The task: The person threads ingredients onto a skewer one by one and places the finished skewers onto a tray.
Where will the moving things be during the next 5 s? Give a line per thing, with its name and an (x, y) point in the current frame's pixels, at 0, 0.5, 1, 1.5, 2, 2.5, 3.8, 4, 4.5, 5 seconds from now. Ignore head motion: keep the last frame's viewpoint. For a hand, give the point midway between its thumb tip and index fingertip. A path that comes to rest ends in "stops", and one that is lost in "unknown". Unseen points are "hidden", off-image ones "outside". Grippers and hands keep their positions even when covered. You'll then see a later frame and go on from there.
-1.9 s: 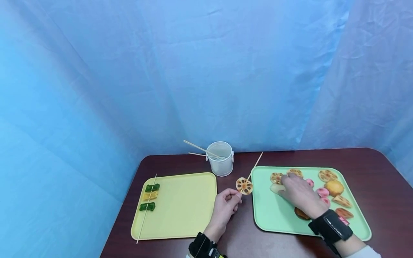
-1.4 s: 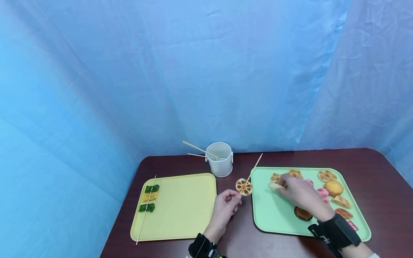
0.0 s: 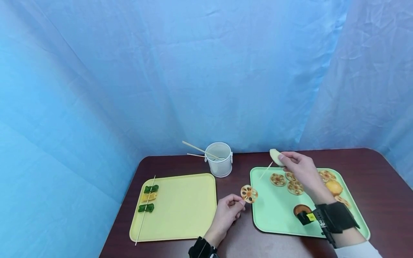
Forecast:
pale onion wedge: (277, 157) (275, 157) (275, 159) (272, 159) (267, 165) (260, 174) (252, 179) stops
right hand: (280, 154) (279, 154) (279, 157) (276, 157) (272, 162) (263, 171) (274, 170) (275, 172) (275, 177) (276, 178)

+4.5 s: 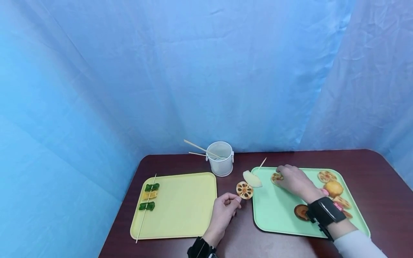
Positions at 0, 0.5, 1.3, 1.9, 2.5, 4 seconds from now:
lotus root slice: (277, 178) (277, 178) (276, 172) (275, 165) (278, 157) (269, 162)
right hand: (276, 176) (277, 178) (275, 168) (276, 159) (279, 152) (272, 155)

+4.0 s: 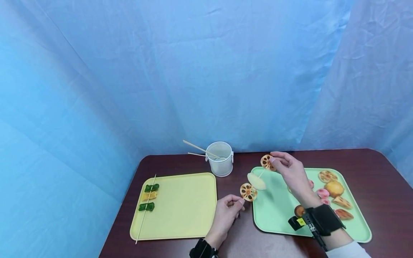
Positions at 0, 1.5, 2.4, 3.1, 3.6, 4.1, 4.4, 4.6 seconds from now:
wooden skewer: (254, 185) (253, 184) (230, 185) (190, 194) (166, 205) (163, 207) (164, 204) (164, 204)
lotus root slice: (248, 192) (250, 192) (227, 192) (190, 197) (167, 203) (164, 203) (165, 203) hidden
pale onion wedge: (257, 181) (257, 180) (234, 181) (195, 186) (170, 191) stops
lotus root slice: (268, 163) (261, 168) (240, 170) (198, 174) (171, 182) stops
left hand: (245, 202) (247, 202) (223, 200) (189, 208) (168, 212) (164, 213) (163, 206) (173, 188)
right hand: (271, 156) (264, 163) (273, 161) (285, 164) (285, 165) (284, 165) (285, 168) (285, 169)

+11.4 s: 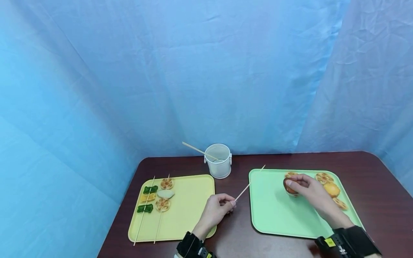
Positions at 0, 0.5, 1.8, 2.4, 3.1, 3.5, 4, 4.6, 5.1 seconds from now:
wooden skewer: (247, 187) (252, 187) (256, 190) (256, 191) (257, 190) (257, 190) (257, 190) (260, 187) (260, 182)
brown mushroom cap: (291, 186) (285, 176) (277, 175) (278, 176) (277, 176) (277, 176) (275, 176) (276, 173) (261, 179)
left hand: (237, 201) (240, 202) (238, 206) (237, 207) (238, 207) (238, 206) (241, 205) (247, 205) (255, 199)
right hand: (288, 180) (283, 166) (277, 166) (277, 168) (277, 168) (277, 168) (276, 168) (276, 165) (261, 173)

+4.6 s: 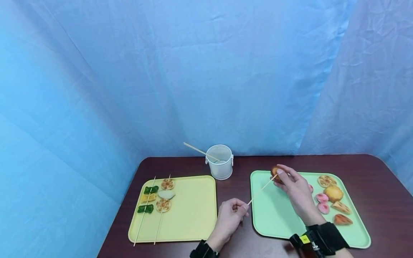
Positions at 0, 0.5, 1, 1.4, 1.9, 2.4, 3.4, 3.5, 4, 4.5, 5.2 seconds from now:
wooden skewer: (261, 189) (262, 184) (260, 181) (260, 183) (254, 183) (250, 182) (248, 182) (249, 182) (250, 182) (248, 183) (252, 186)
brown mushroom cap: (278, 175) (263, 181) (256, 187) (255, 190) (250, 191) (246, 189) (245, 189) (245, 190) (246, 190) (244, 190) (247, 193)
lotus root slice: hidden (296, 192) (296, 192) (296, 192) (296, 192) (296, 192) (295, 191) (295, 191) (296, 193) (294, 186) (286, 175)
left hand: (249, 207) (256, 201) (257, 197) (255, 199) (248, 200) (244, 198) (243, 198) (243, 198) (244, 199) stops
right hand: (278, 167) (263, 174) (256, 180) (254, 182) (270, 179) (292, 184) (295, 189) (296, 190) (295, 193) (288, 183) (287, 170)

